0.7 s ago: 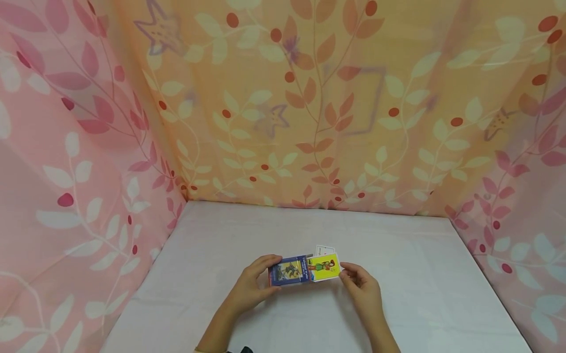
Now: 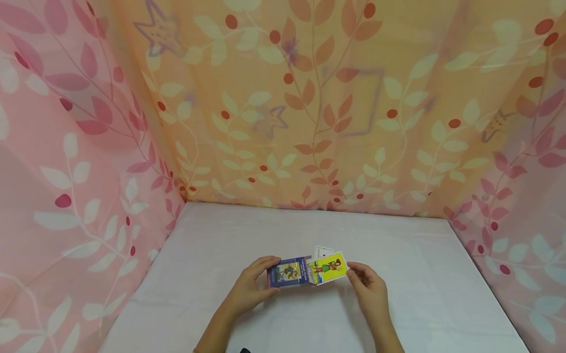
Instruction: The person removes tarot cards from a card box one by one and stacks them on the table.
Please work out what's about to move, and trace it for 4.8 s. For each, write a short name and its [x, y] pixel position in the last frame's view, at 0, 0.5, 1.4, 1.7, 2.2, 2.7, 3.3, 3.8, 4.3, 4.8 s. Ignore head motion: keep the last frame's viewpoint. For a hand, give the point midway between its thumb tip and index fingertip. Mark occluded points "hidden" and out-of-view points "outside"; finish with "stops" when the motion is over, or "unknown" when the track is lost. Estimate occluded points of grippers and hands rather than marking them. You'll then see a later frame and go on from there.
yellow tarot card with a standing figure: [329, 268] [334, 267] [337, 255] [334, 260] [329, 262] stops
right hand: [348, 269] [354, 264] [356, 246] [349, 248] [340, 247] [335, 246] stops

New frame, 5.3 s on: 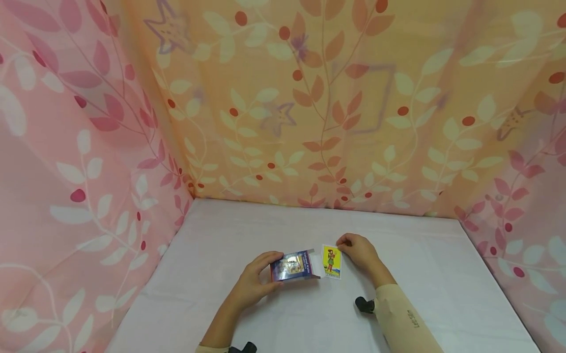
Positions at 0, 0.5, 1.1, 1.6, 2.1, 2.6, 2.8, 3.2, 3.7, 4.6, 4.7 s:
blue tarot card box: [292, 267] [291, 267] [292, 268] [293, 270] [297, 273] [300, 276] stops
left hand: [282, 272] [282, 272] [282, 273] [284, 276] [287, 278] stops
right hand: [338, 247] [340, 247] [337, 264] [328, 283] [329, 284] [325, 287] [324, 288] [323, 289] [323, 291] [329, 285] [330, 284]

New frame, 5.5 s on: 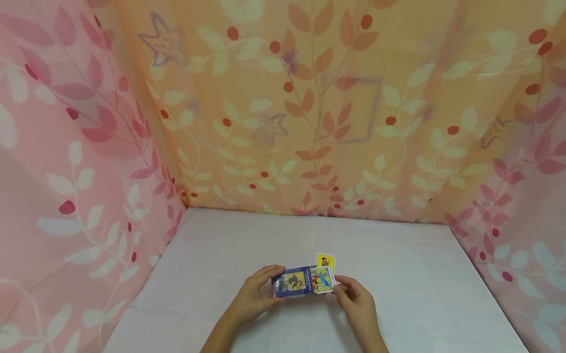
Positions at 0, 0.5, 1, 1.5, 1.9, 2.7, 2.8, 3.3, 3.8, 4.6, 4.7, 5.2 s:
multicolored tarot card: [323, 279] [326, 275] [327, 271] [326, 263] [330, 257] [331, 259] [330, 262] [327, 267] stops
right hand: [334, 285] [343, 279] [346, 270] [346, 254] [349, 246] [346, 245] [343, 247] [337, 251] [334, 253] stops

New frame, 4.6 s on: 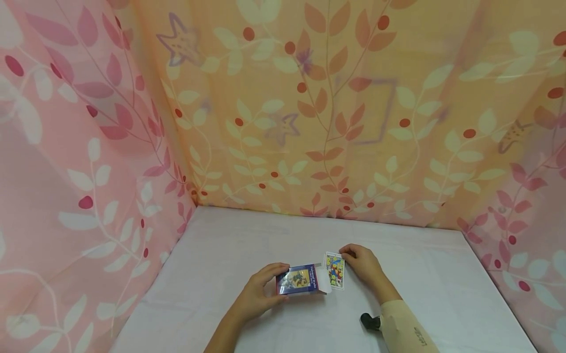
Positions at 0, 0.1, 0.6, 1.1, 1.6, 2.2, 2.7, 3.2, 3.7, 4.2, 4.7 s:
right hand: [341, 255] [341, 255] [342, 257] [341, 253] [341, 261] [331, 287] [330, 291] [324, 293] [325, 291] [321, 293] [321, 295]

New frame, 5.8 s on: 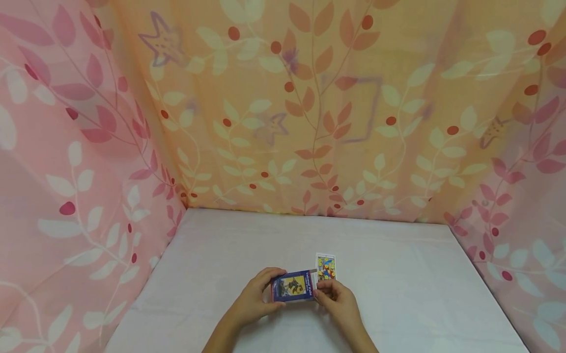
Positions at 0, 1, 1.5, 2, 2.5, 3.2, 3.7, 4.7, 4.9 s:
white tarot card with a red and gold figure: hidden [318, 280] [319, 279] [321, 276] [320, 270] [322, 266] [334, 262] [330, 267] [329, 268]
right hand: [315, 292] [327, 284] [331, 283] [334, 277] [334, 263] [338, 254] [347, 248] [336, 251] [334, 252]

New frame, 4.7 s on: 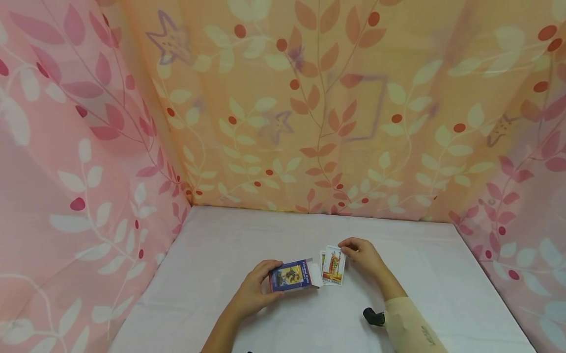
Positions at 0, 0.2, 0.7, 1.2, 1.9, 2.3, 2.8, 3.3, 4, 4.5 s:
blue tarot card box: [290, 276] [290, 276] [292, 277] [291, 277] [291, 277] [291, 277] [291, 277] [292, 277] [296, 280] [299, 284]
right hand: [340, 249] [338, 250] [336, 251] [335, 253] [335, 253] [337, 251] [339, 255] [334, 273] [326, 286] [321, 291]

